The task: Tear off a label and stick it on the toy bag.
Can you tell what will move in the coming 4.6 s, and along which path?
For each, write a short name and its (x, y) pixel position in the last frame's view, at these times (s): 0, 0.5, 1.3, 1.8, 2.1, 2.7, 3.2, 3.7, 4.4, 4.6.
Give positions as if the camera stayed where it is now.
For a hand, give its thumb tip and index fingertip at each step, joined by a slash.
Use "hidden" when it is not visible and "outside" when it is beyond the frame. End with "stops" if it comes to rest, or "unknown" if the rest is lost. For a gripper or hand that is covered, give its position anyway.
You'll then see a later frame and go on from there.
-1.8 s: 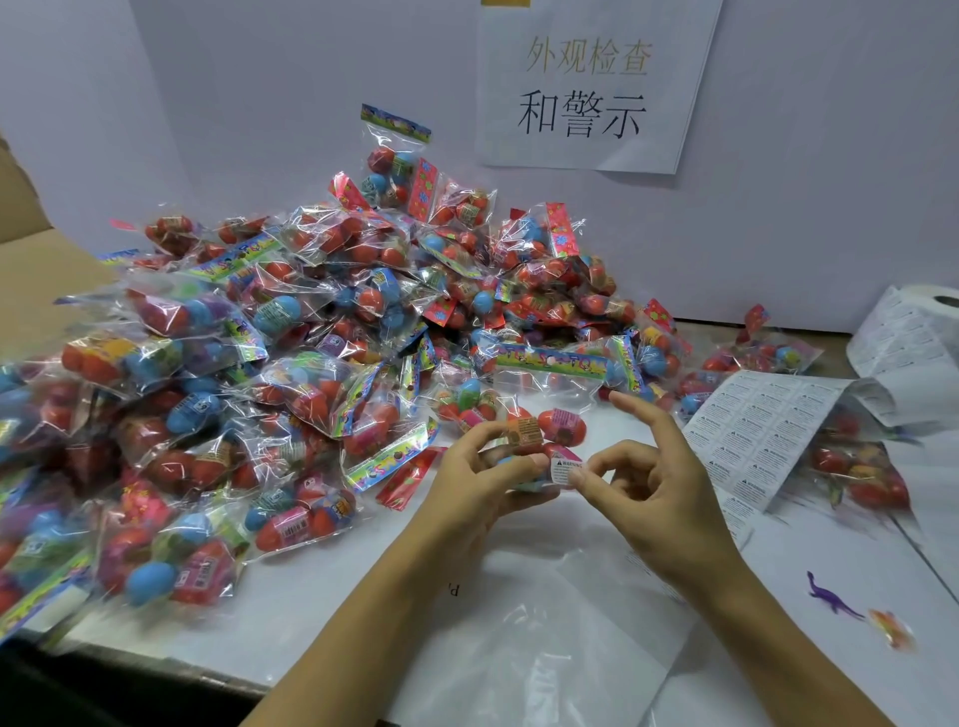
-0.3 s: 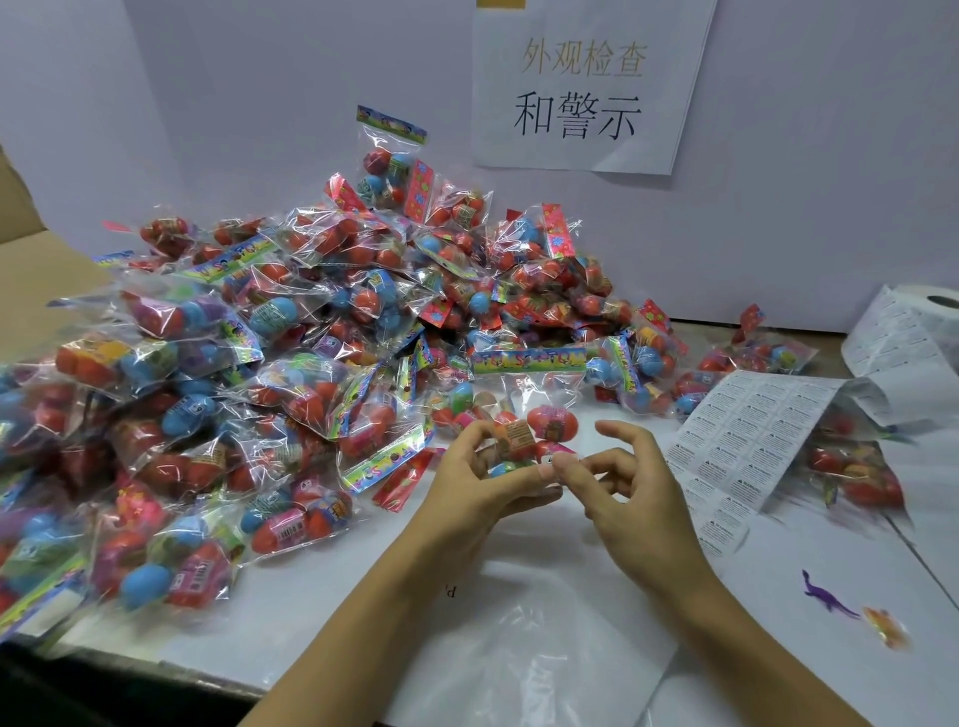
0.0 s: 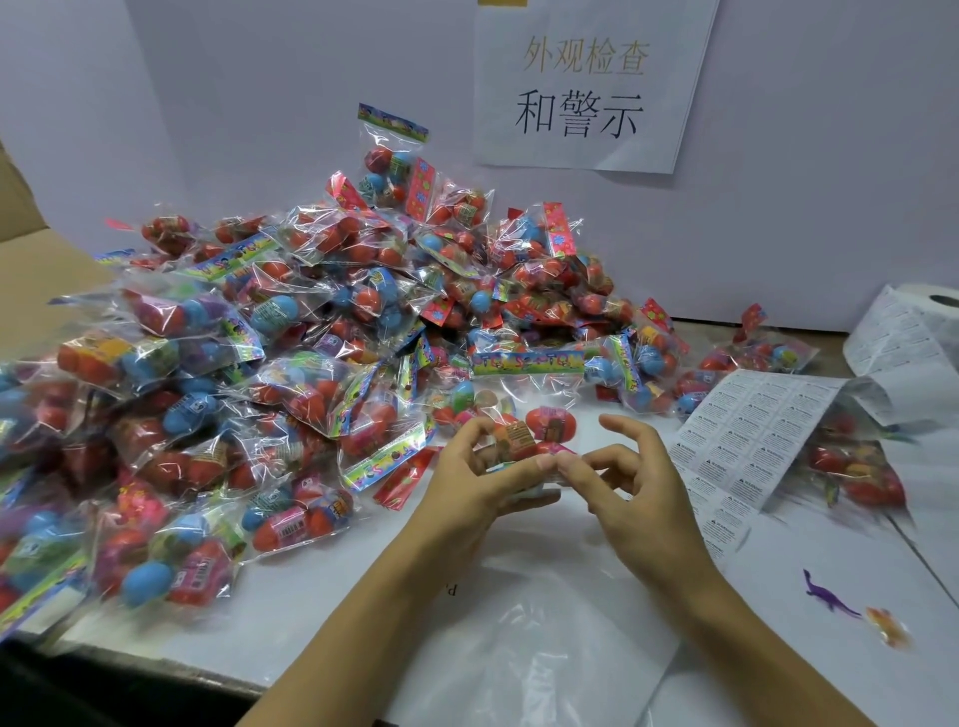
left hand: (558, 458)/(532, 430) (546, 464)/(527, 431) (546, 473)/(532, 432) (542, 473)/(533, 428) (547, 455)/(530, 427) (546, 457)/(524, 427) (549, 476)/(529, 433) stops

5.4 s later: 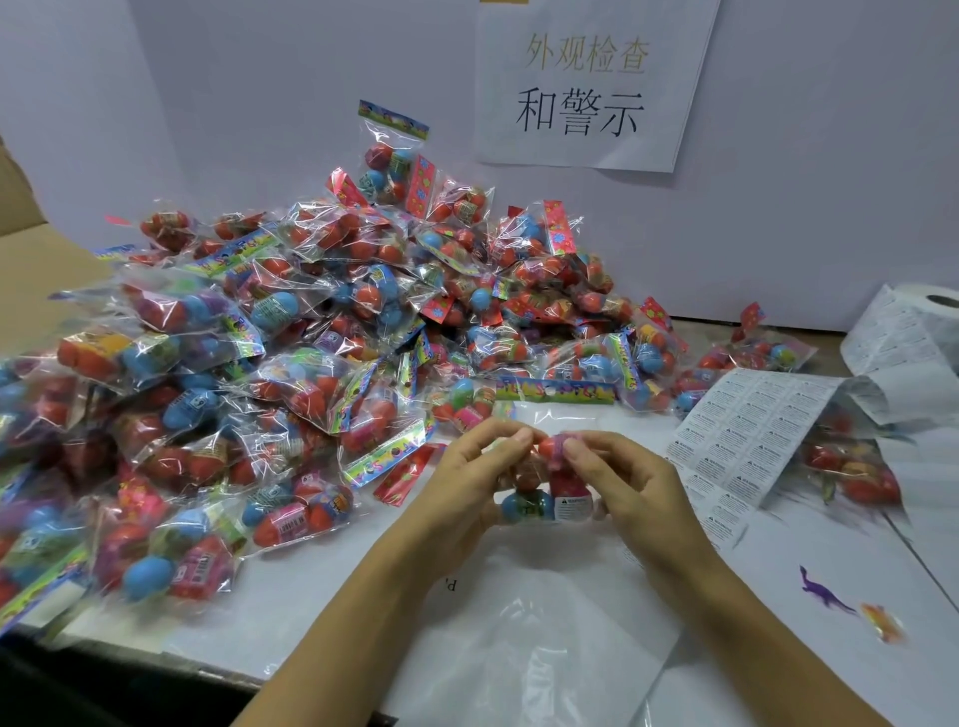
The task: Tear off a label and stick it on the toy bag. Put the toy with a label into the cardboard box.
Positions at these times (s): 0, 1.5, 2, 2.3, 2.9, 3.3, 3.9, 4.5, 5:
clear bag of toy eggs: (548, 459) (540, 422) (586, 428) (540, 427) (585, 439) (822, 591) hidden hidden hidden
small white label: (572, 508) (567, 458) (582, 466) (591, 471) (608, 481) (909, 668) hidden hidden hidden
left hand: (535, 435)/(548, 448) (526, 425)/(530, 407) (525, 433)/(550, 422) (536, 444)/(531, 406) (572, 473)/(557, 443) (634, 572)/(638, 516) (590, 531)/(596, 501) (494, 460)/(505, 437) (507, 430)/(503, 441)
right hand: (570, 440)/(558, 435) (575, 444)/(576, 430) (580, 453)/(564, 428) (564, 456)/(555, 415) (609, 447)/(609, 430) (888, 618)/(882, 592) outside (554, 459)/(550, 464) (568, 453)/(562, 463)

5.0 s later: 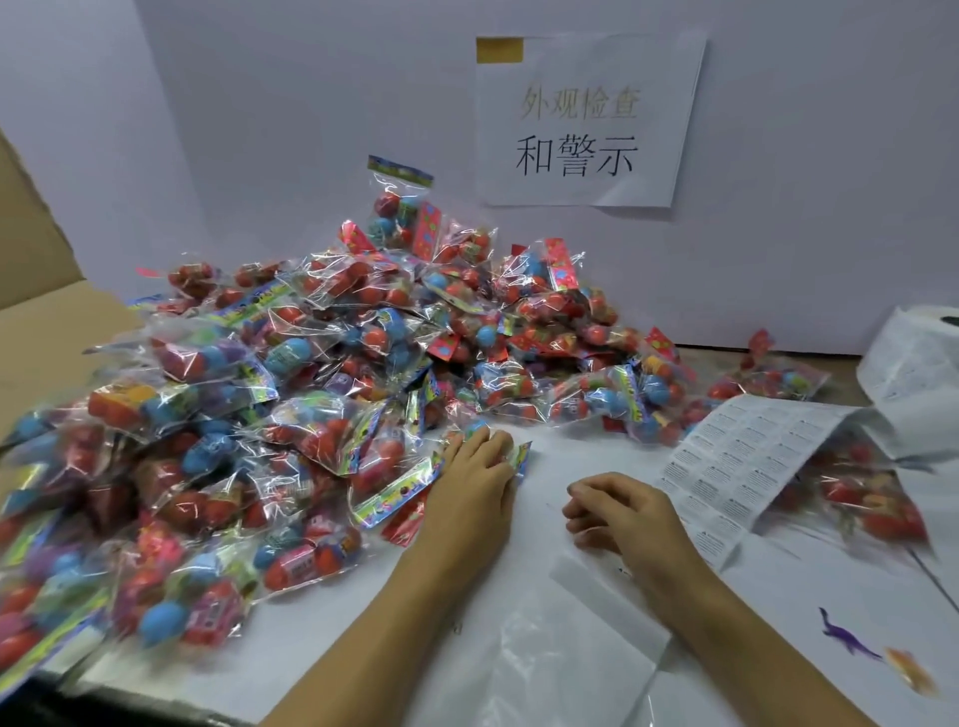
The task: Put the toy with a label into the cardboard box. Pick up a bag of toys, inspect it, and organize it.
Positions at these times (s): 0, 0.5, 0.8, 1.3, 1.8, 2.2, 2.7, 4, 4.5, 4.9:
clear bag of toy eggs: (482, 444) (521, 469) (543, 510) (562, 505) (554, 499) (557, 508) (564, 526) (560, 523) (566, 520) (556, 518)
left hand: (512, 466)/(510, 478) (479, 428)/(495, 438) (518, 443)/(533, 457) (568, 474)/(565, 483) (551, 466)/(546, 479) (549, 477)/(549, 485) (551, 498)/(555, 494) (526, 455)/(526, 473) (543, 461)/(545, 485) (545, 482)/(549, 495)
right hand: (573, 489)/(568, 500) (581, 470)/(579, 466) (578, 466)/(559, 472) (584, 466)/(568, 479) (549, 508)/(543, 504) (552, 503)/(546, 511) (573, 485)/(570, 508) (572, 482)/(570, 506) (580, 478)/(575, 499) (574, 482)/(563, 493)

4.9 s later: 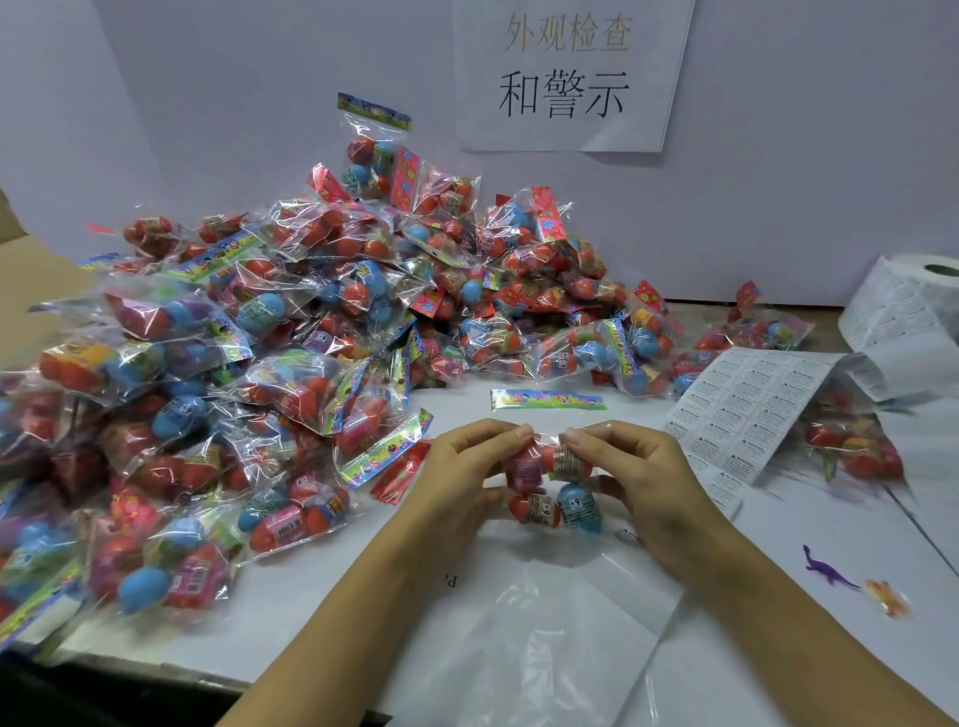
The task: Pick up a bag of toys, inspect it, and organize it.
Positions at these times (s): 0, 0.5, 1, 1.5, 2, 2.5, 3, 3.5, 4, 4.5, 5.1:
clear bag of toy eggs: (550, 469) (536, 449) (557, 422) (559, 400) (548, 417) (559, 531) (553, 509) (557, 513) (553, 499) (548, 482) (535, 481)
left hand: (538, 435)/(541, 447) (522, 414)/(523, 431) (501, 398)/(509, 413) (552, 455)/(534, 422) (507, 390)/(512, 399) (561, 454)/(564, 456) (553, 451)/(545, 436) (553, 459)/(541, 448) (527, 436)/(534, 429) (507, 413)/(534, 417) (492, 406)/(525, 415)
right hand: (568, 433)/(555, 445) (575, 415)/(594, 402) (575, 434)/(571, 422) (596, 413)/(559, 416) (594, 414)/(572, 412) (562, 439)/(554, 455) (571, 443)/(560, 461) (553, 458)/(546, 453) (576, 444)/(569, 445) (587, 420)/(563, 430) (594, 405)/(563, 420)

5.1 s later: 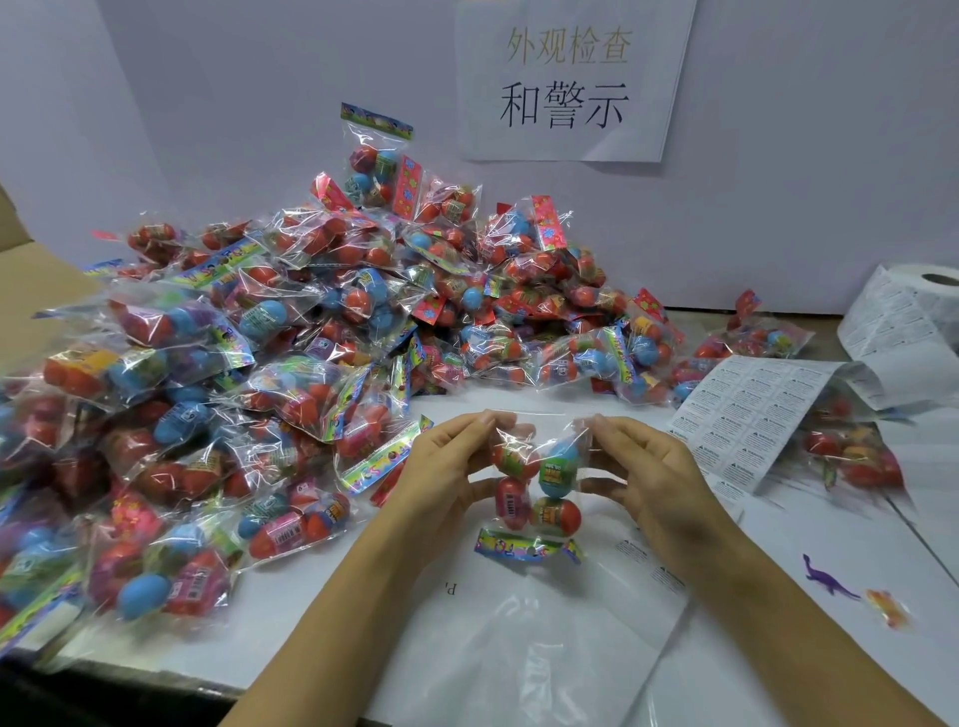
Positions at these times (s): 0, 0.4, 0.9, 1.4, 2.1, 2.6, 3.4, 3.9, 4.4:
clear bag of toy eggs: (535, 489) (533, 485) (539, 485) (531, 455) (562, 479) (554, 498) (537, 483) (542, 462) (534, 406)
left hand: (493, 413)/(524, 422) (499, 412)/(520, 419) (510, 426)/(522, 427) (501, 418)/(502, 413) (517, 421)/(517, 418) (535, 434)/(543, 449) (504, 411)/(537, 427) (511, 413)/(534, 411) (519, 427)/(483, 445)
right hand: (594, 413)/(563, 428) (581, 450)/(569, 443) (584, 443)/(580, 441) (578, 438)/(578, 430) (578, 450)/(553, 433) (563, 451)/(554, 454) (580, 425)/(542, 433) (594, 430)/(569, 420) (583, 425)/(561, 462)

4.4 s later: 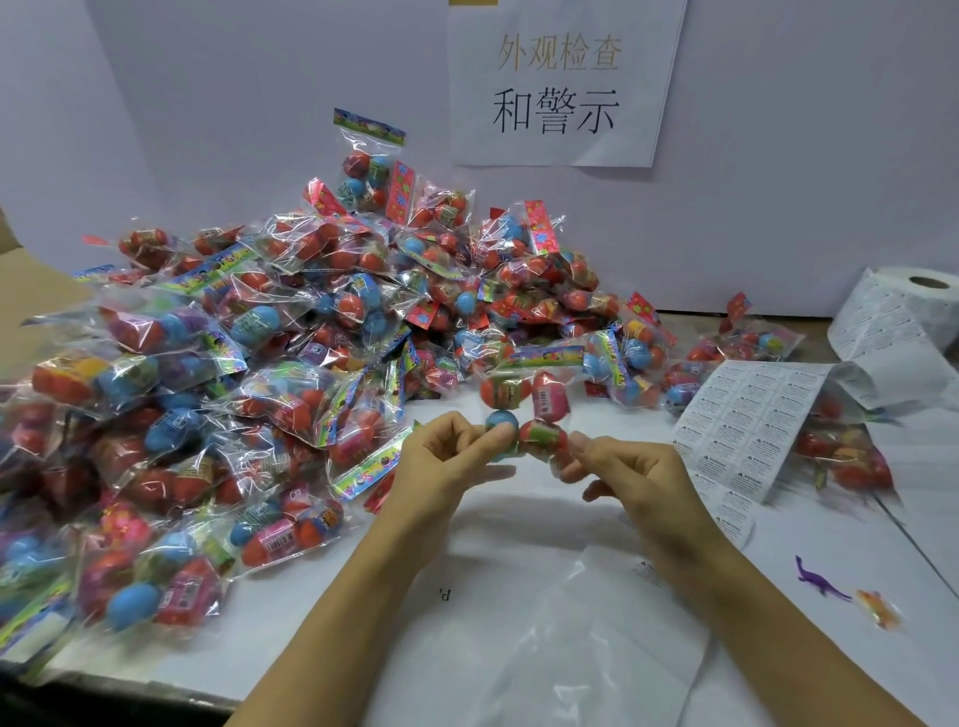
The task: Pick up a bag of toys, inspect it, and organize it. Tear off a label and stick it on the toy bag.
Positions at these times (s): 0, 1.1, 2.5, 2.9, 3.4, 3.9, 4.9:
clear bag of toy eggs: (527, 411) (473, 451) stops
long white label strip: (734, 441) (734, 441) (727, 447) (692, 422) (684, 438) (684, 437) (730, 431)
small white label: hidden hidden hidden hidden (567, 515) (572, 509) (597, 453)
left hand: (512, 431)/(477, 449) (517, 440)/(475, 380) (562, 529)/(568, 481) (572, 519)/(576, 503) (559, 525)/(573, 518) (557, 521)/(568, 513) (587, 497)/(597, 489)
right hand: (576, 429)/(555, 466) (606, 411)/(586, 434) (580, 451)/(571, 440) (583, 455)/(588, 459) (557, 514)/(575, 512) (569, 500)/(569, 506) (601, 441)/(602, 454)

